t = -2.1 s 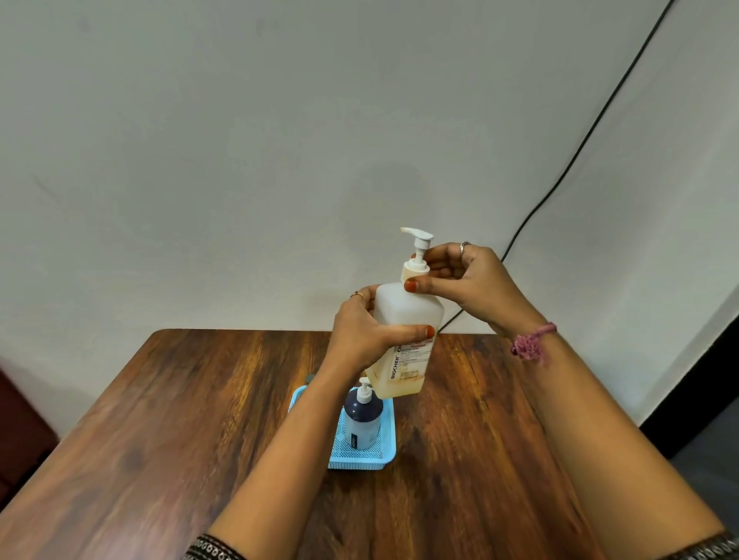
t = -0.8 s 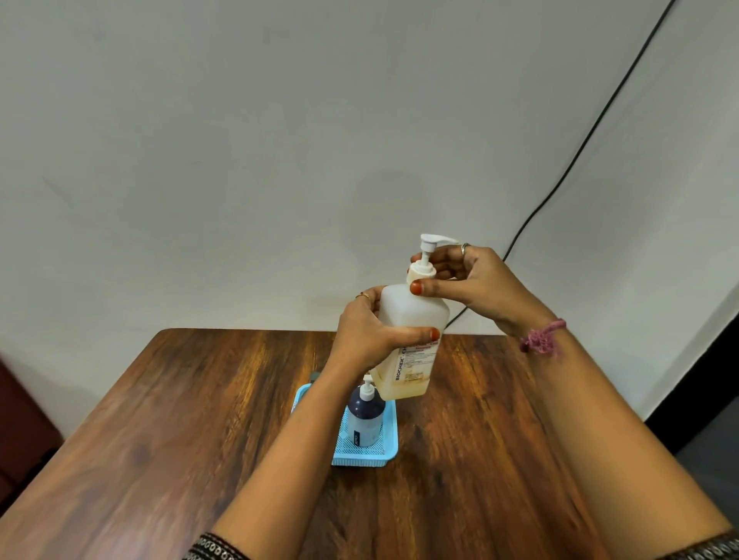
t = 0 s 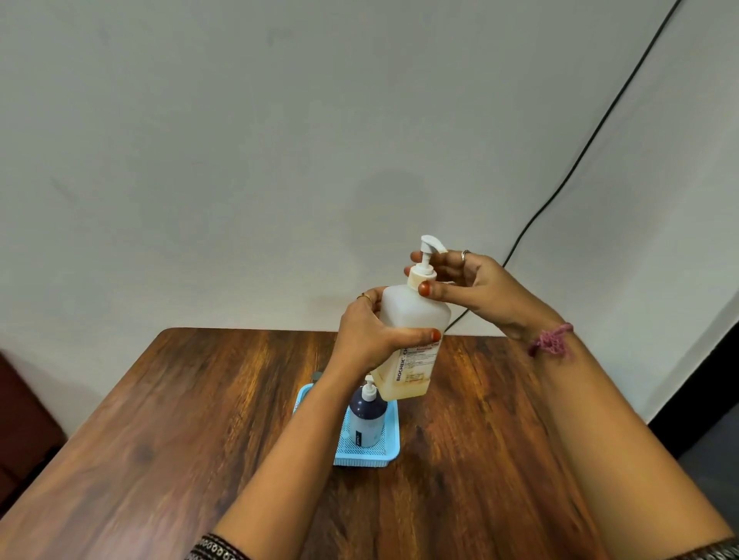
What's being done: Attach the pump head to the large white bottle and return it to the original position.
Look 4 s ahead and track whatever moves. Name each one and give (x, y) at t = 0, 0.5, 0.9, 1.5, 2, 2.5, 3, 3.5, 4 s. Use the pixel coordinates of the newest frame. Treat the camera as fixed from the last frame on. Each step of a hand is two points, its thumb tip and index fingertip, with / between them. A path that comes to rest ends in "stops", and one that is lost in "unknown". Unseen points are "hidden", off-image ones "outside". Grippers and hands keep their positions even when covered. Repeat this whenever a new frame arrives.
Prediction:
large white bottle with yellow liquid: (411, 342) (412, 342) (410, 340) (408, 337) (412, 343) (414, 344) (410, 347) (398, 350) (473, 357)
white pump head: (425, 260) (422, 258) (423, 258) (425, 260) (429, 266) (427, 267) (421, 272) (410, 283) (485, 301)
left hand: (433, 330)/(398, 292) (435, 330)/(399, 292) (434, 330)/(399, 293) (434, 327)/(395, 290) (436, 334)/(402, 296) (434, 338)/(408, 301) (430, 338)/(397, 301) (413, 348)/(381, 306) (483, 352)/(449, 316)
right hand: (421, 291)/(413, 259) (407, 291)/(419, 263) (400, 285)/(417, 262) (392, 279)/(423, 271) (400, 288)/(424, 274) (416, 290)/(410, 271) (401, 292)/(410, 273) (421, 342)/(422, 316) (497, 352)/(495, 327)

